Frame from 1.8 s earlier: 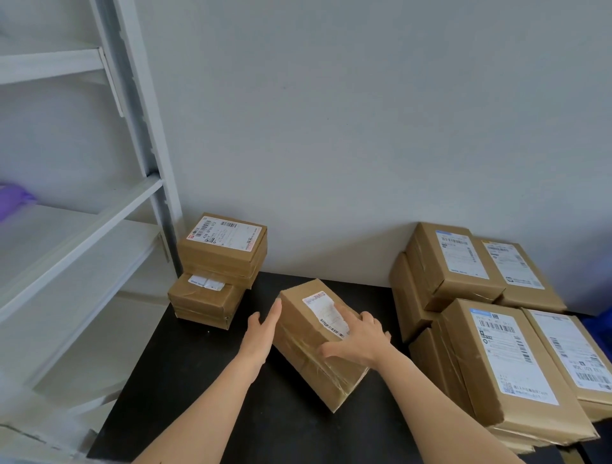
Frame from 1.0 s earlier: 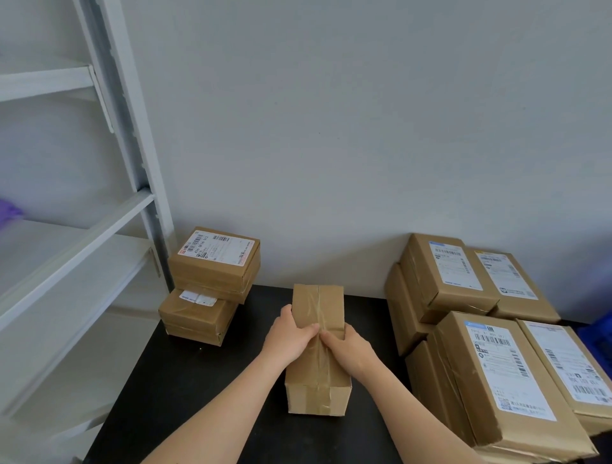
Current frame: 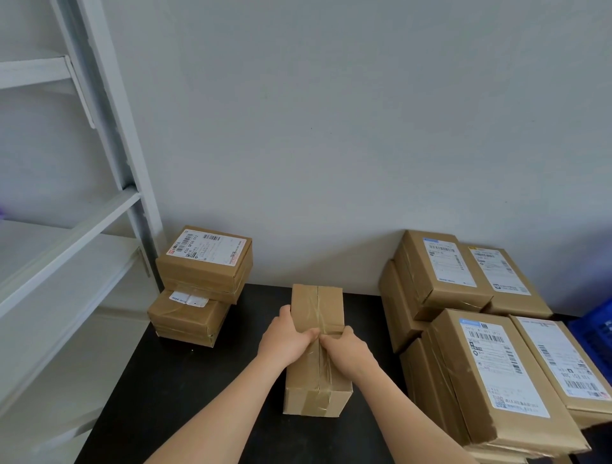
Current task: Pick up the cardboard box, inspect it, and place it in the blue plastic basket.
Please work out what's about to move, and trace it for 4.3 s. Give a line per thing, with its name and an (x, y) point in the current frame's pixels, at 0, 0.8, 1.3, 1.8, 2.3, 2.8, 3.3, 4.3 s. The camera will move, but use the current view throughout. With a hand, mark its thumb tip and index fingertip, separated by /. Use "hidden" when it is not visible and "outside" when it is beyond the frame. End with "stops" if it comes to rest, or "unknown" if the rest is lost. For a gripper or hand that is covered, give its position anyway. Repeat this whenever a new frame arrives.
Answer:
creased cardboard box with tape and shipping label: (318, 349) (304, 350) (317, 352) (298, 343) (312, 345) stops
left hand: (318, 326)/(293, 305) (270, 309)/(277, 316) (264, 319)/(269, 313) (281, 316)/(261, 313) (299, 327)/(278, 314) (307, 335)/(280, 311) (309, 334)/(282, 312) (297, 316)/(285, 323)
right hand: (318, 331)/(335, 330) (297, 323)/(328, 296) (295, 335)/(345, 300) (307, 326)/(329, 310) (310, 334)/(351, 306) (313, 339)/(350, 314) (314, 341)/(348, 318) (312, 333)/(353, 308)

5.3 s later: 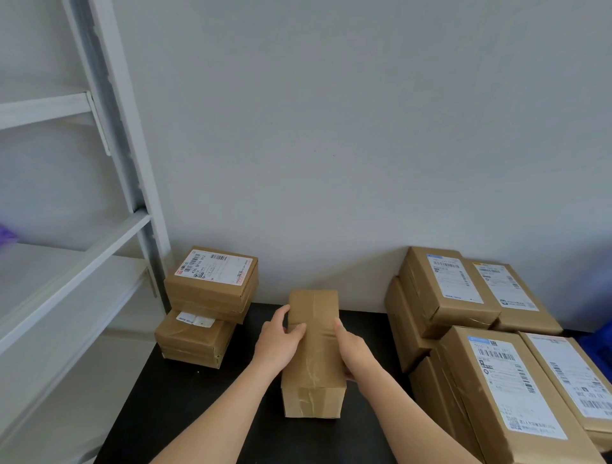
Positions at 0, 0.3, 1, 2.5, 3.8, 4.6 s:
creased cardboard box with tape and shipping label: (314, 354) (316, 353) (320, 355) (320, 334) (316, 354) (315, 355)
left hand: (305, 319)/(289, 301) (314, 324)/(287, 304) (316, 328)/(301, 313) (300, 288)/(297, 300) (319, 308)/(294, 290) (316, 311)/(293, 293)
right hand: (334, 317)/(333, 333) (319, 331)/(331, 334) (321, 337)/(333, 341) (325, 308)/(331, 321) (325, 314)/(340, 309) (323, 314)/(339, 309)

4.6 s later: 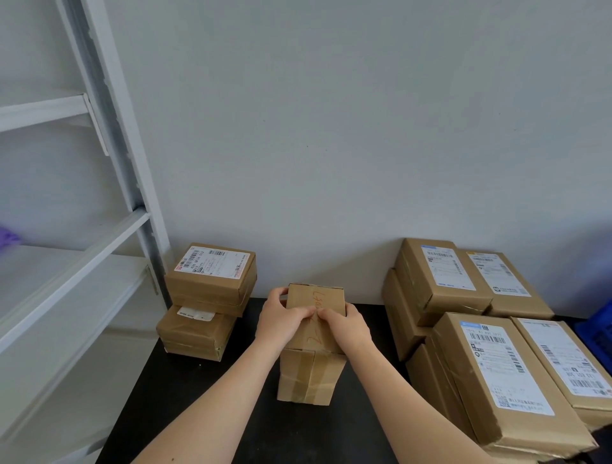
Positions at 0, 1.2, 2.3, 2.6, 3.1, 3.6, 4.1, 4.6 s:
creased cardboard box with tape and shipping label: (313, 344) (317, 342) (316, 345) (328, 328) (321, 332) (318, 329) stops
left hand: (313, 302)/(290, 285) (292, 383)/(290, 353) (305, 290)/(301, 301) (318, 289)/(309, 304) (317, 292)/(295, 297) (312, 282)/(294, 282) stops
right hand: (319, 305)/(335, 300) (335, 401)/(335, 370) (332, 345)/(344, 314) (341, 295)/(349, 291) (328, 299)/(333, 294) (321, 289)/(329, 289) stops

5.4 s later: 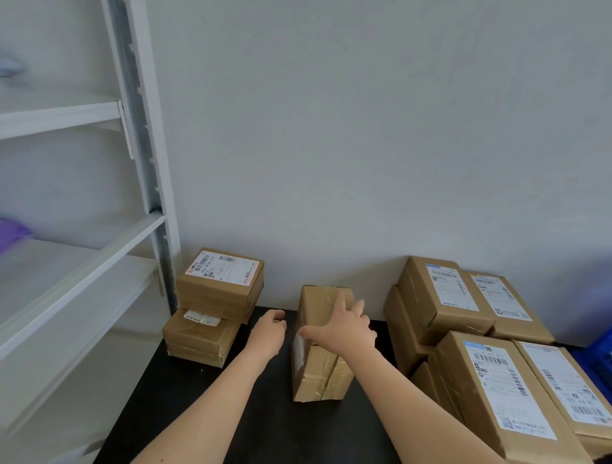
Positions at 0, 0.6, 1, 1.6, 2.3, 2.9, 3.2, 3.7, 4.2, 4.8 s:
creased cardboard box with tape and shipping label: (323, 344) (348, 321) (364, 299) (451, 279) outside outside outside outside outside outside
left hand: (281, 320)/(281, 307) (306, 313)/(290, 309) (337, 290)/(304, 311) (407, 265)/(380, 264) outside outside outside outside outside outside
right hand: (299, 328)/(342, 289) (367, 298)/(394, 289) (398, 290)/(421, 290) (506, 283)/(509, 277) outside outside outside outside outside outside

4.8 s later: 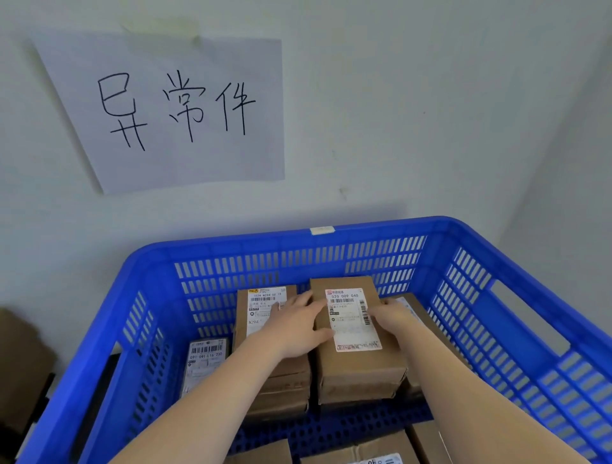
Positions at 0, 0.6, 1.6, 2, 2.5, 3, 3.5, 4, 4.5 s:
left hand: (333, 327)/(327, 291) (226, 300)/(227, 266) outside outside outside outside outside outside outside
right hand: (370, 311)/(375, 305) (270, 267)/(263, 252) outside outside outside outside outside outside outside

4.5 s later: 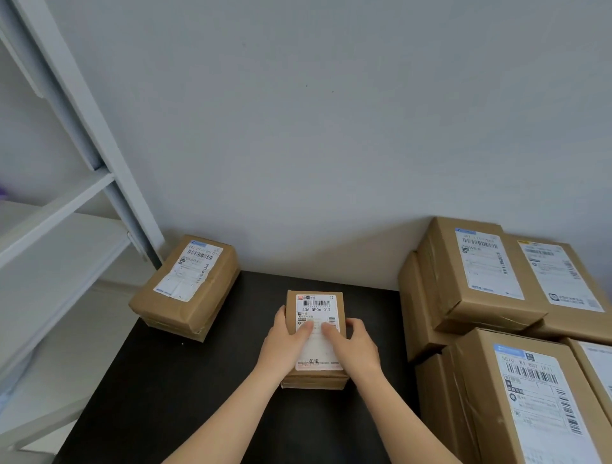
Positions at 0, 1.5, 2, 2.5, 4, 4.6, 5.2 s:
left hand: (311, 318)/(285, 301) (301, 313)/(294, 321) (288, 297)/(281, 300) (306, 300)/(285, 286) (316, 305)/(292, 289) (284, 301)/(282, 295) (296, 305)/(280, 302)
right hand: (323, 321)/(343, 315) (321, 323)/(338, 316) (329, 316)/(339, 305) (340, 298)/(339, 300) (320, 311)/(336, 306) (317, 304)/(329, 279) (312, 317)/(344, 284)

